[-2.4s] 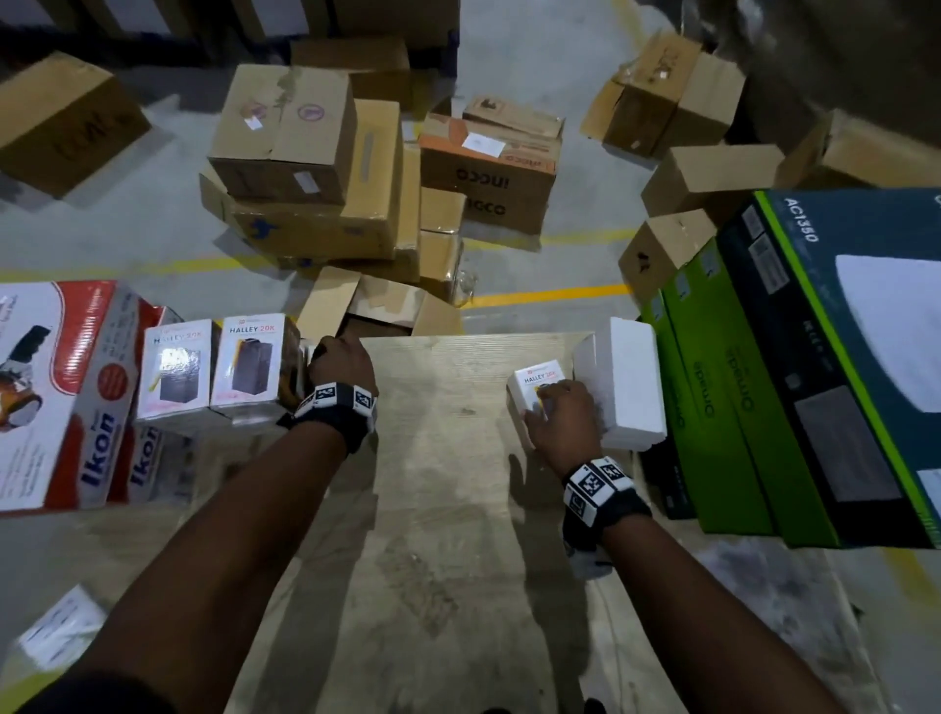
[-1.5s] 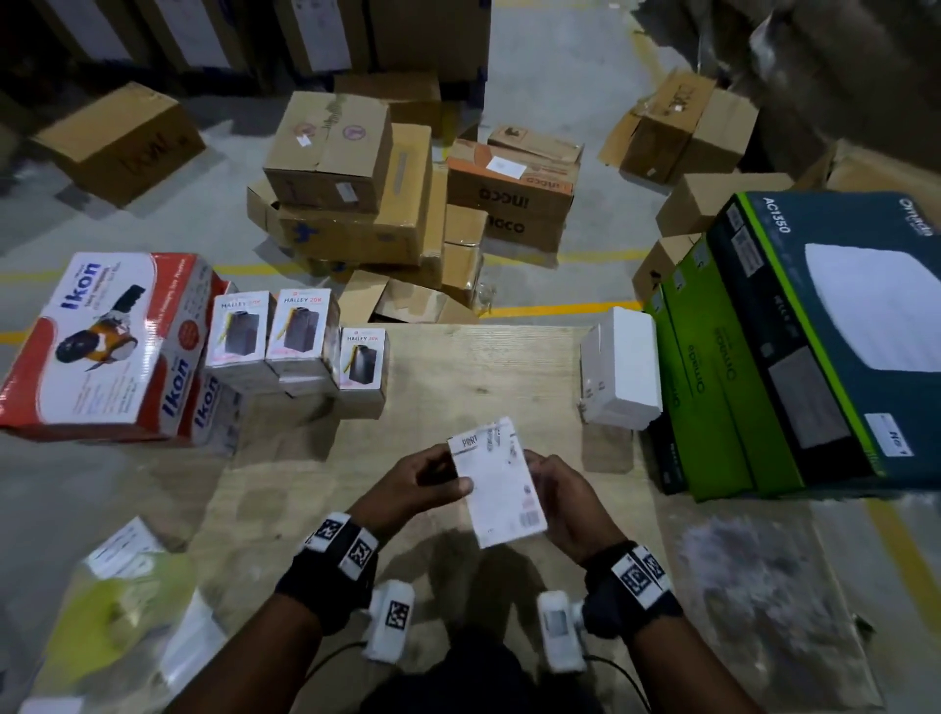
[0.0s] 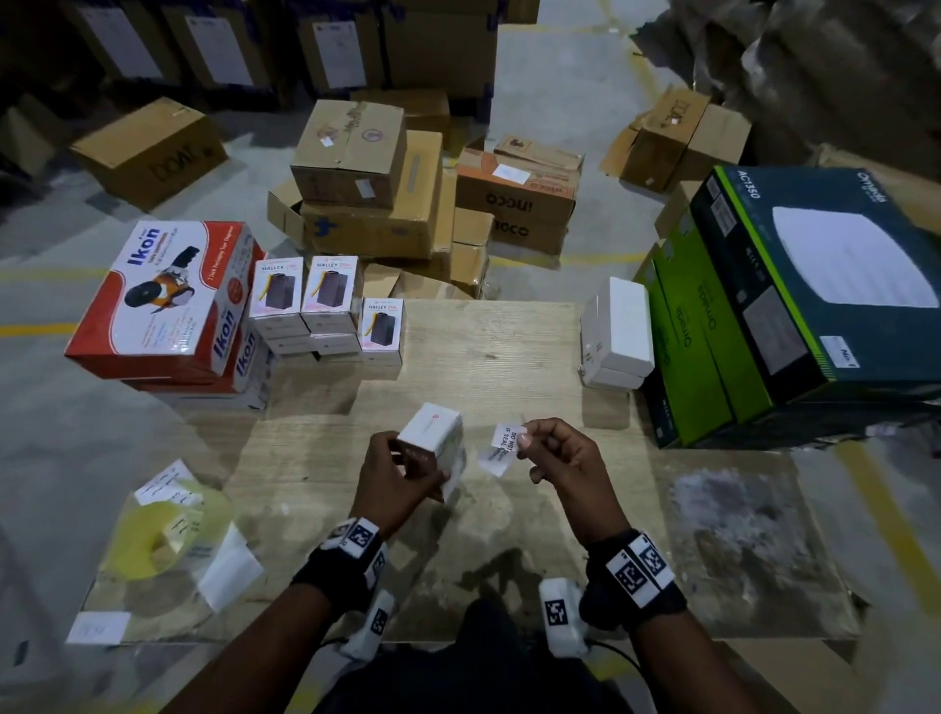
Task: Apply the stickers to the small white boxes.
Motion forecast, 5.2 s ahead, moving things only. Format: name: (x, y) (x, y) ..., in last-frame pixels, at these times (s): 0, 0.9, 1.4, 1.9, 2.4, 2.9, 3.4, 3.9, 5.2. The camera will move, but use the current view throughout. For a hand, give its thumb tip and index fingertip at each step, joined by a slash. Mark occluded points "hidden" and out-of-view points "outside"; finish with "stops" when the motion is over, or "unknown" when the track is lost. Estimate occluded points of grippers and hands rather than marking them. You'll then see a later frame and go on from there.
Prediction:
small white Halley product box: (432, 448) (452, 471) (452, 471) (452, 471) (452, 471) (452, 471) (452, 471) (452, 471) (466, 458)
white printed seal sticker: (501, 448) (503, 461) (492, 431) (474, 433) (475, 440) (463, 462) (463, 461) (457, 463) (481, 450)
left hand: (448, 476)/(405, 444) (473, 440)/(469, 432) (469, 432)/(469, 432) (453, 431)/(451, 432) (451, 442)/(449, 450) (444, 460)/(445, 470) (444, 459)/(440, 472) (430, 468)/(434, 486) (463, 505)/(449, 439)
right hand: (524, 442)/(524, 440) (504, 449)/(509, 413) (503, 435)/(507, 400) (497, 434)/(489, 434) (494, 435)/(494, 431) (480, 454)/(482, 453) (481, 452)/(482, 453) (468, 461)/(470, 461) (494, 458)/(492, 466)

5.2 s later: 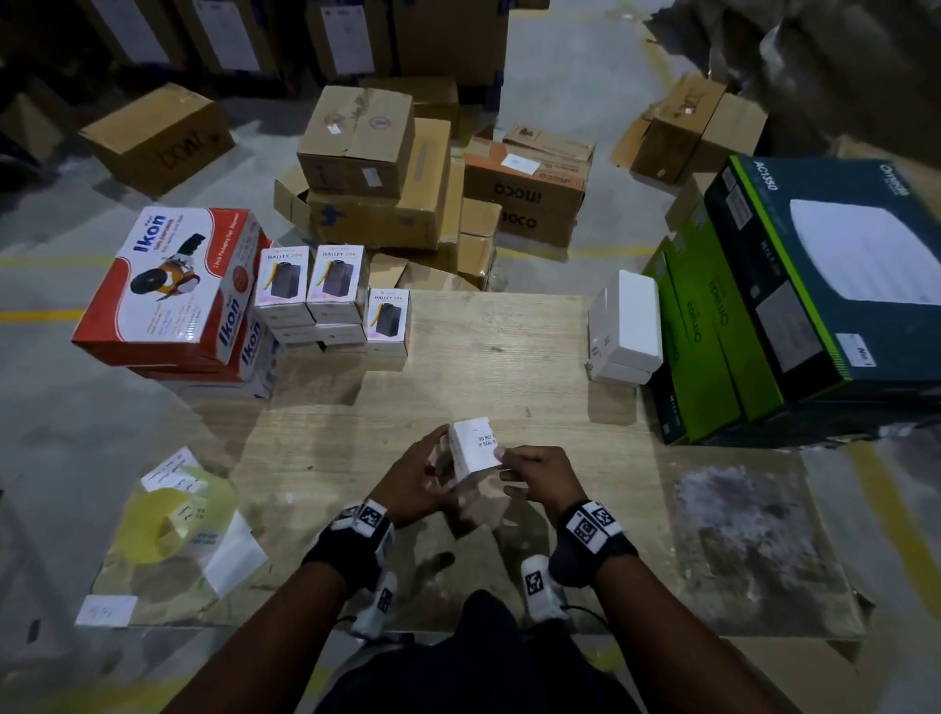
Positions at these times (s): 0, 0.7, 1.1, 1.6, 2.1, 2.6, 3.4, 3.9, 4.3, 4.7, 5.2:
small white Halley product box: (470, 452) (406, 282) (391, 287) (384, 305) stops
long plain white box: (628, 318) (628, 318) (630, 307) (571, 341) (497, 395) (450, 422) (464, 433) (460, 430) (448, 420) (427, 421) (455, 453)
white printed seal sticker: hidden hidden hidden (587, 349) (543, 410) (501, 444) (515, 434) (515, 426) (496, 434) (521, 420) (536, 444)
left hand: (467, 498)/(453, 432) (422, 304)/(390, 279) (411, 296)/(395, 294) (489, 342)/(475, 335) (464, 408)/(450, 354) (425, 440)/(407, 391) (439, 406)/(430, 377) (433, 394)/(429, 356) (423, 378)/(409, 378) (429, 456)/(399, 429) (480, 498)/(444, 474)
right hand: (498, 451)/(496, 459) (539, 377)/(535, 384) (601, 332)/(643, 320) (594, 344)/(584, 349) (553, 378)/(531, 394) (504, 426)/(492, 412) (530, 425)/(521, 389) (543, 412)/(519, 392) (508, 439)/(504, 423) (536, 425)/(539, 430) (543, 443)/(544, 448)

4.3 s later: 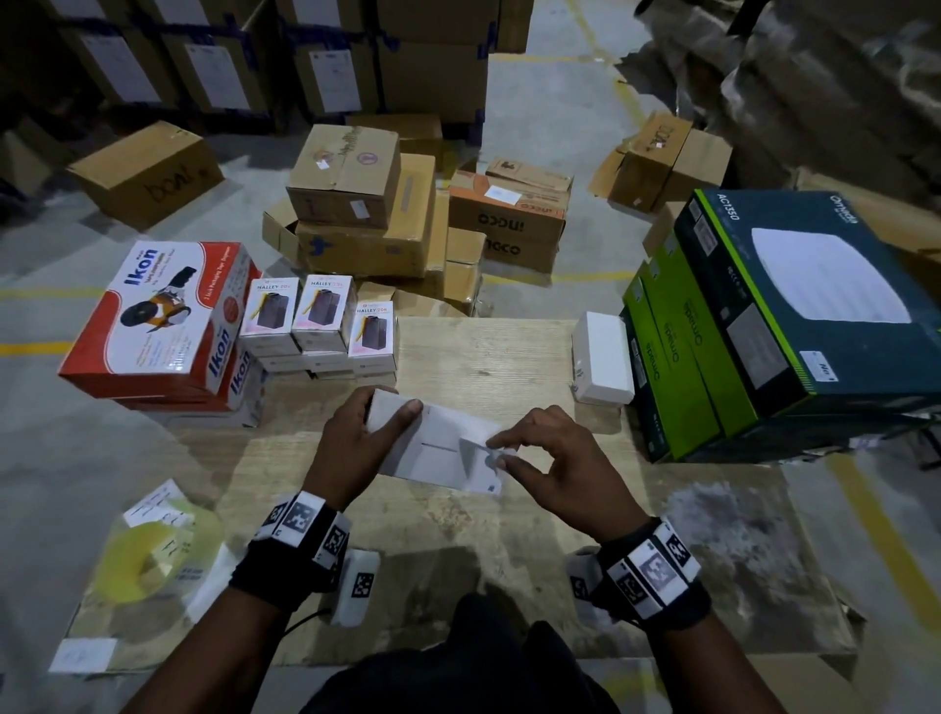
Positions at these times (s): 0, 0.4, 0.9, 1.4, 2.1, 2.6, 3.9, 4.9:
long plain white box: (437, 443) (417, 445) (445, 477) (442, 490) stops
white printed seal sticker: (484, 455) (509, 441) (524, 465) (506, 474) (441, 475) (418, 492) stops
left hand: (412, 402)/(398, 403) (419, 480)/(389, 454) (471, 522)/(434, 499) (437, 525)/(411, 508) (430, 485)/(426, 478) (397, 502)/(396, 495) (397, 501)/(398, 502) (409, 501)/(419, 500)
right hand: (496, 460)/(491, 444) (522, 446)/(526, 451) (531, 464)/(531, 469) (509, 479)/(511, 473) (449, 484)/(452, 470) (437, 484)/(436, 483) (439, 490)/(430, 490) (428, 478)/(455, 484)

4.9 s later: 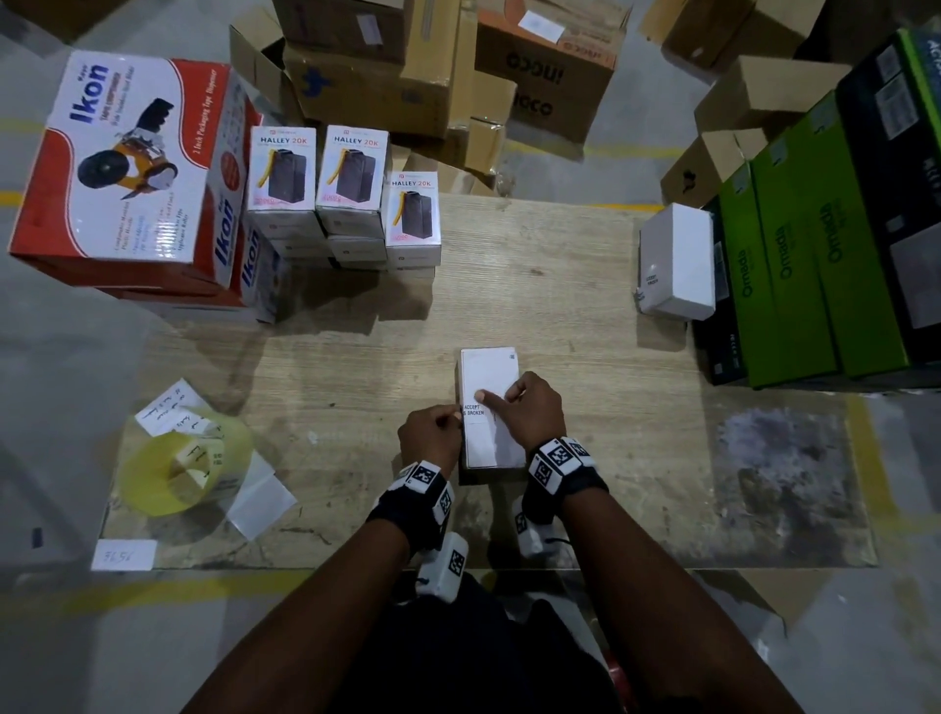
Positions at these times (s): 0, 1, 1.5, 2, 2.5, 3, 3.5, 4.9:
long plain white box: (491, 409) (527, 409) (559, 388) (507, 256) (488, 215) (486, 241) stops
white printed seal sticker: (470, 411) (531, 406) hidden hidden hidden hidden hidden hidden
long plain white box: (679, 261) (679, 261) (679, 261) (686, 258) (683, 259) (627, 350) (567, 416) (564, 446)
white printed seal sticker: hidden hidden hidden hidden (664, 279) (637, 351) (607, 429) (597, 461)
left hand: (458, 416)/(468, 414) (535, 441)/(535, 429) (592, 422)/(535, 381) (536, 292)/(491, 264) (516, 251)/(479, 225) (642, 331)/(586, 295) (566, 398)/(540, 378) (556, 443)/(548, 409)
right hand: (480, 393)/(509, 400) (550, 422)/(536, 418) (606, 400)/(605, 404) (692, 290)/(718, 276) (673, 294)/(713, 283) (703, 354)/(659, 358) (642, 415)/(628, 400) (603, 452)/(603, 457)

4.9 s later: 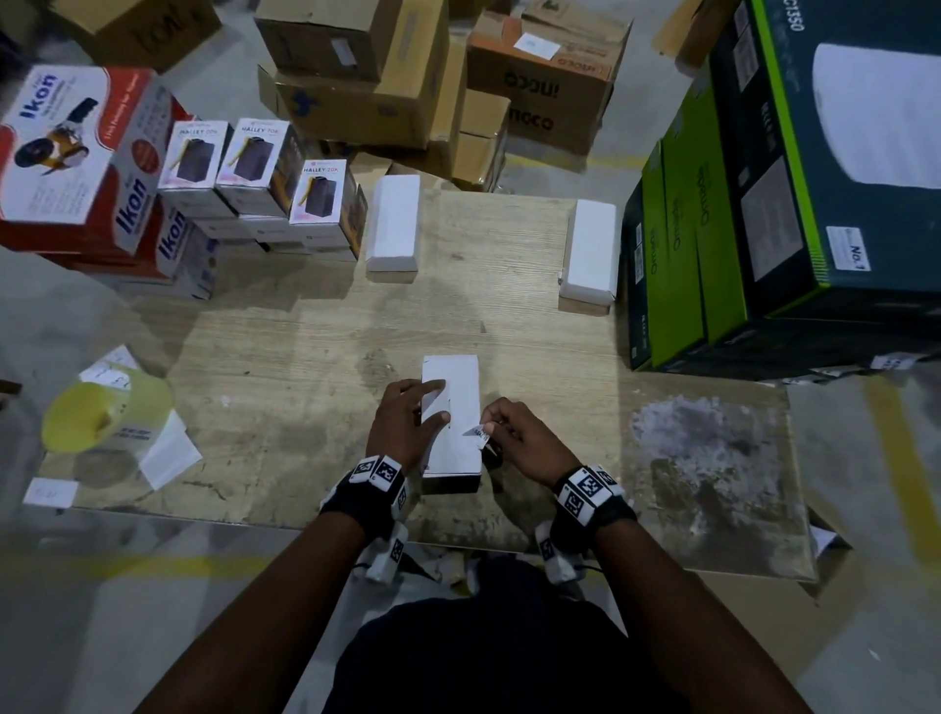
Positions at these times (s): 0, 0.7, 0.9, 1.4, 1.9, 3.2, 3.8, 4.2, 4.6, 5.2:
white printed seal sticker: (478, 433) (504, 427) (502, 417) (488, 409) (485, 403) (477, 412) (476, 414) (482, 412) (480, 413) (474, 415)
left hand: (444, 415)/(441, 382) (470, 391)/(466, 376) (495, 413)/(489, 407) (476, 401)/(473, 406) (457, 399)/(460, 403) (453, 406)/(451, 411) (449, 406)/(447, 410) (455, 405)/(454, 411) (451, 404)/(453, 412) (461, 406)/(431, 406)
right hand: (486, 425)/(484, 430) (512, 421)/(509, 417) (512, 423)/(503, 413) (497, 413)/(495, 412) (508, 399)/(508, 401) (496, 408)/(497, 409) (492, 410)/(492, 421) (499, 409)/(496, 416) (496, 410)/(496, 417) (493, 408)/(503, 411)

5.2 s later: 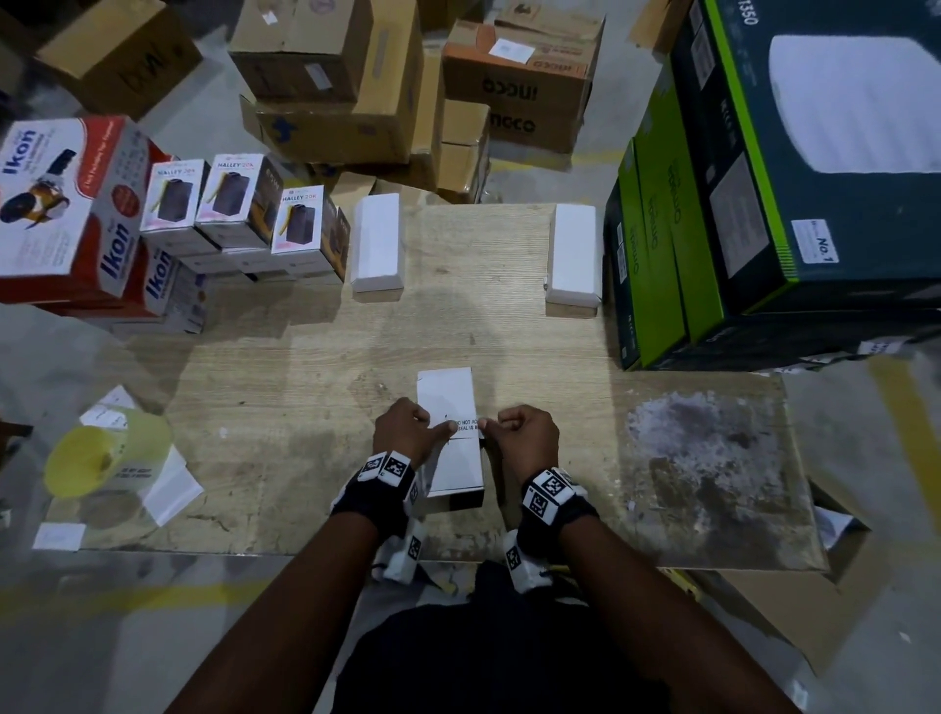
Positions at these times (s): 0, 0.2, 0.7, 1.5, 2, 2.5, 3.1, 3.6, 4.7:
long plain white box: (450, 433) (449, 432) (448, 434) (404, 431) (381, 409) (365, 304) (364, 210) (365, 199) (354, 211)
white printed seal sticker: (468, 428) (462, 426) (463, 426) (388, 430) hidden hidden hidden hidden hidden
long plain white box: (573, 255) (573, 255) (573, 255) (573, 255) (573, 255) (573, 255) (573, 255) (573, 243) (405, 316)
left hand: (454, 420)/(424, 423) (452, 423)/(427, 423) (451, 439)/(437, 434) (408, 435)/(389, 416) (431, 456)/(354, 387) (352, 337)/(390, 273) (391, 245)/(372, 239) (391, 250)/(366, 217) (404, 299)/(406, 292)
right hand: (487, 420)/(497, 422) (471, 410)/(478, 441) (470, 439)/(495, 476) (432, 445)/(431, 431) (466, 382)/(463, 375) (408, 362)/(407, 282) (455, 299)/(501, 249) (541, 280)/(592, 267) (455, 344)/(453, 317)

